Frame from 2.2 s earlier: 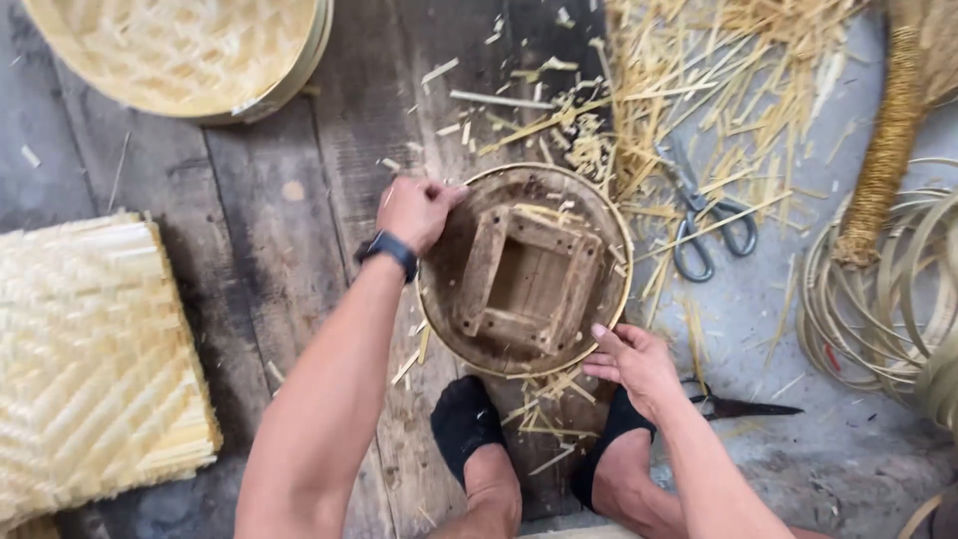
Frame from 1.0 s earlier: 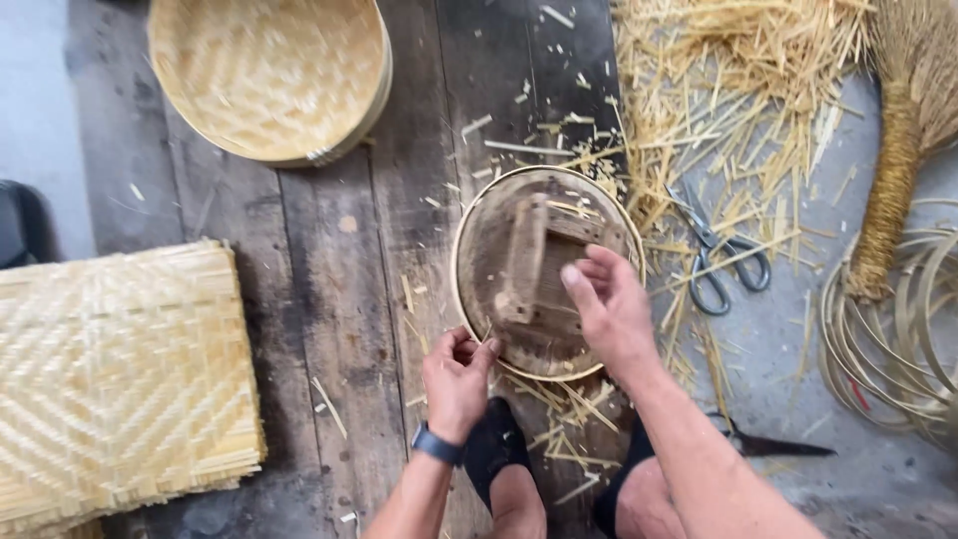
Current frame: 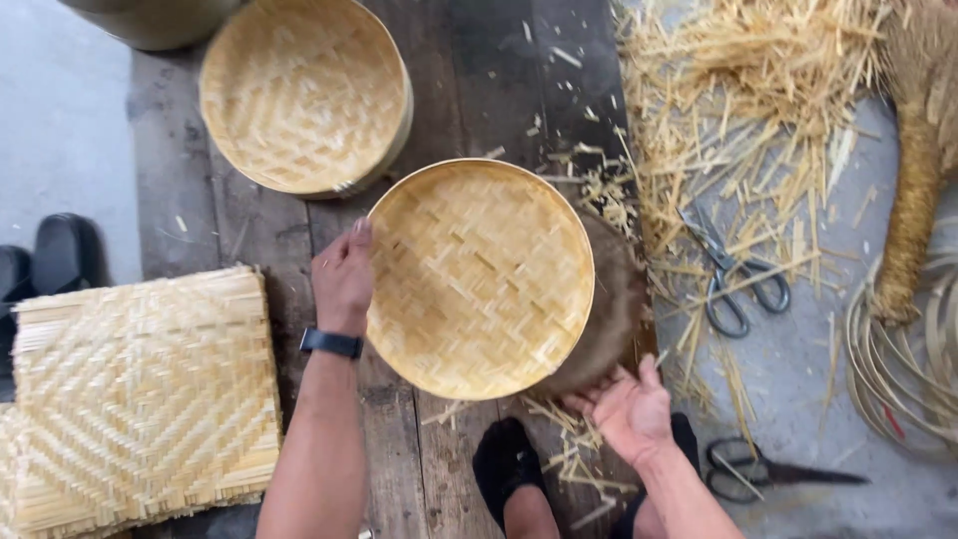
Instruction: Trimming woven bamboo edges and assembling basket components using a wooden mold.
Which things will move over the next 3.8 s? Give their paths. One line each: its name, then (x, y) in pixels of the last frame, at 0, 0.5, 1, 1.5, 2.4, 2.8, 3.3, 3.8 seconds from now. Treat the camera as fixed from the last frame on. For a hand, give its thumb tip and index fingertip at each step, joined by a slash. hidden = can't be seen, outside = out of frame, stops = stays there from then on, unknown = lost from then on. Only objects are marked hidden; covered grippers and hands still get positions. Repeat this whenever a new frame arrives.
round wooden mold: (596, 307) (570, 295) (544, 283) (544, 283) (544, 283) (544, 283) (544, 283) hidden
round woven bamboo tray: (476, 279) (525, 275) (348, 52) (302, 75) (317, 83) stops
woven bamboo mat: (147, 392) (147, 392) (147, 392) (147, 392) (147, 392) (140, 371) (354, 236) (557, 283)
left hand: (362, 219)/(378, 237) (577, 386)/(587, 342) (383, 155)/(393, 150) (355, 170)/(362, 151) (227, 398)/(232, 400) (257, 388)/(206, 378) (419, 440)/(394, 435) (469, 292)/(417, 272)
right hand: (652, 352)/(587, 353) (618, 375)/(600, 399) (617, 374)/(595, 400) (617, 373)/(597, 402) (617, 367)/(600, 390) (617, 370)/(599, 393) (686, 324)/(653, 338) (641, 315)/(640, 308)

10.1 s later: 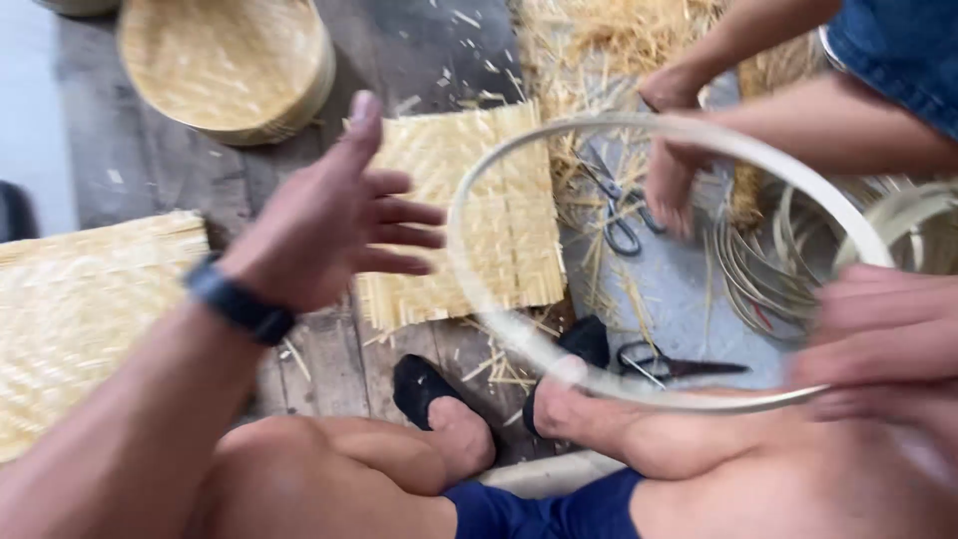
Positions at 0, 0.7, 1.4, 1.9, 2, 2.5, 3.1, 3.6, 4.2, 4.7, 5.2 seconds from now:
woven bamboo mat: (464, 214) (464, 214) (464, 214) (464, 214) (464, 214) (464, 214) (464, 214) (464, 214) (456, 205) (449, 230) (450, 249)
thin bamboo hoop: (671, 260) (487, 233) (462, 214) (458, 225) (458, 223) (451, 233) (452, 234) (451, 236) (455, 217) (450, 237) (451, 254)
left hand: (364, 116)/(404, 181) (309, 207)/(334, 247) (305, 221)/(330, 258) (319, 236)/(334, 222) (349, 241)/(345, 228) (366, 254)/(353, 238) (365, 259)/(359, 251) (364, 252)/(358, 249) (429, 145)/(430, 146) (438, 147)/(433, 160) (440, 154)/(425, 179)
right hand: (789, 421)/(753, 396) (607, 162)/(590, 116) (620, 206)/(608, 172) (565, 223)/(566, 195) (550, 221)/(551, 193) (532, 226)/(537, 210) (533, 233)/(539, 225) (538, 234)/(539, 228) (420, 315)/(413, 261) (447, 158)/(447, 162) (487, 174)/(497, 202)

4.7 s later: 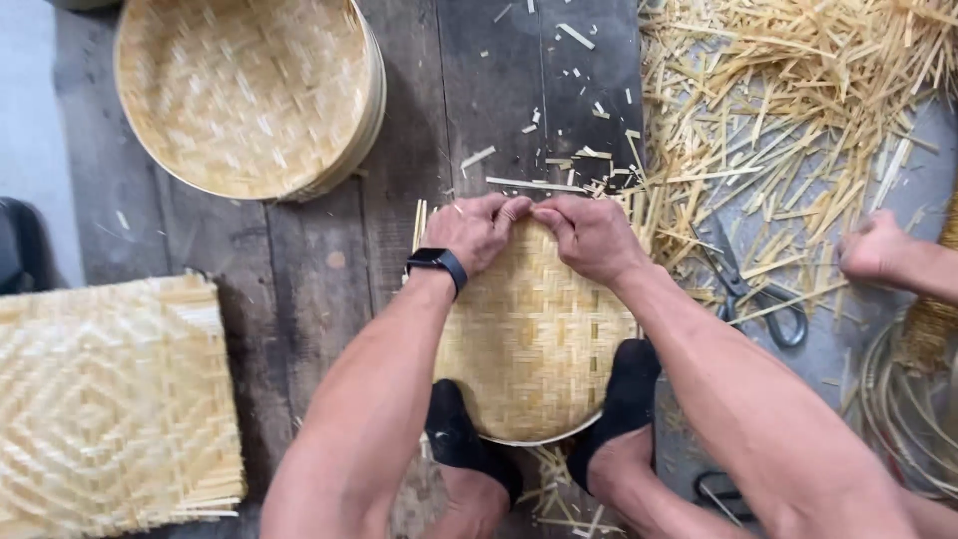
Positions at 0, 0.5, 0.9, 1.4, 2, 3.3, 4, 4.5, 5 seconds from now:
woven bamboo mat: (531, 322) (528, 337) (522, 338) (497, 335) (504, 298) (544, 364) (553, 371) (545, 362) (533, 377)
thin bamboo hoop: (531, 326) (529, 339) (523, 341) (498, 341) (508, 309) (549, 367) (559, 371) (551, 363) (539, 376)
gray-handled metal scissors: (744, 289) (744, 289) (744, 289) (744, 289) (744, 289) (744, 289) (680, 355) (658, 314) (656, 324)
left hand: (527, 200)/(516, 205) (528, 204)/(502, 222) (478, 213)/(461, 222) (400, 251)/(390, 258) (382, 295)/(382, 301) (608, 342)/(487, 329) (618, 387)/(586, 314) (598, 402)/(585, 322) (570, 426)/(592, 345)
right hand: (539, 216)/(536, 216) (592, 237)/(597, 264) (593, 234)/(588, 271) (615, 249)/(625, 252) (675, 378)/(674, 372) (683, 351)/(717, 317) (658, 373)/(696, 351) (659, 326)/(675, 316) (657, 323)/(666, 324)

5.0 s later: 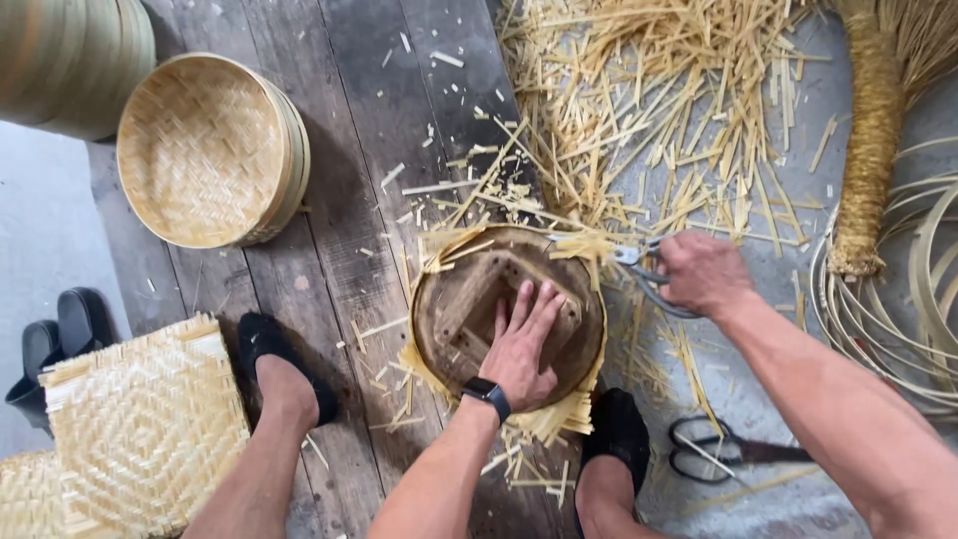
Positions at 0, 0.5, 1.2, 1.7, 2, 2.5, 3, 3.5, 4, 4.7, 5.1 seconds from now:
round wooden mold: (507, 319) (494, 306) (504, 310) (505, 323) (511, 311) (501, 304) (495, 312) (498, 320) (495, 311) (494, 309) (495, 303)
woven bamboo mat: (507, 322) (495, 309) (502, 312) (503, 324) (508, 312) (498, 305) (494, 313) (497, 321) (495, 311) stops
thin bamboo hoop: (507, 319) (494, 306) (503, 310) (505, 324) (510, 312) (500, 305) (495, 313) (498, 321) (495, 312) (494, 310) (495, 304)
gray-handled metal scissors: (632, 258) (617, 245) (593, 237) (607, 247) (576, 228) (576, 229) (580, 234) (591, 245) (604, 235) (596, 238) (604, 232)
left hand: (546, 364)/(553, 285) (562, 327)/(507, 276) (567, 358)/(522, 291) (548, 385)/(528, 307) (544, 394)/(534, 313) (558, 306)/(473, 263) (550, 344)/(494, 271) (539, 369)/(518, 282) (534, 360)/(508, 285) (551, 354)/(498, 285) (537, 372)/(508, 292)
right hand: (651, 258)/(667, 259) (640, 259)/(653, 247) (630, 249)/(644, 237) (633, 247)/(648, 246) (607, 240)/(627, 226) (611, 242)/(628, 227) (606, 246)/(631, 230) (622, 245)/(638, 239) (635, 240)/(652, 243) (617, 238)/(638, 242) (636, 232)/(647, 234)

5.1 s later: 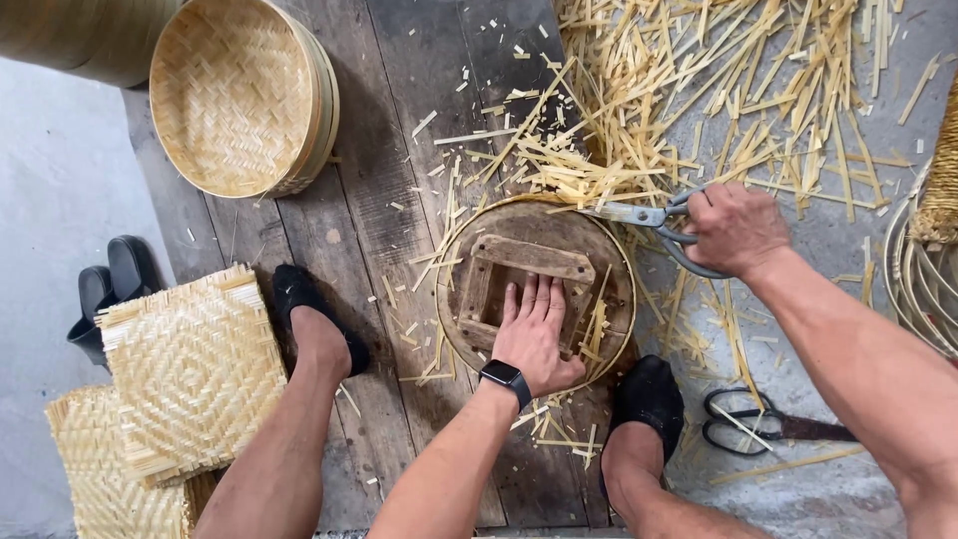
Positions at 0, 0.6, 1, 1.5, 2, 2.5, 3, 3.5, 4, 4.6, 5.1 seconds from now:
round wooden mold: (534, 295) (542, 309) (543, 316) (564, 315) (564, 315) (564, 315) (564, 315) (564, 315) (574, 317) (661, 353) (628, 314)
woven bamboo mat: (534, 295) hidden hidden hidden hidden hidden hidden hidden hidden (604, 290) (476, 273)
thin bamboo hoop: (534, 295) (541, 309) (543, 317) (552, 318) (564, 321) (558, 312) (559, 311) (572, 307) (575, 316) (607, 315) (476, 272)
gray-handled metal scissors: (656, 219) (615, 218) (635, 227) (746, 215) (778, 244) stops
left hand: (577, 366)/(549, 282) (560, 386)/(563, 301) (532, 389)/(571, 321) (573, 269)/(573, 264) (626, 247)/(614, 243) (486, 249)/(479, 248) (466, 314)/(462, 315) (546, 390)/(532, 386) (536, 376)/(542, 383) (559, 406)/(522, 323) (341, 278)/(380, 291)
right hand: (692, 219)/(705, 221) (642, 229)/(672, 209) (653, 239)/(690, 222) (751, 248)/(784, 237) (652, 303)/(659, 303) (643, 336)/(652, 325) (649, 341)/(657, 327) (670, 348)/(674, 338) (669, 334)/(696, 305) (704, 311)/(636, 282) (693, 331)/(638, 314)

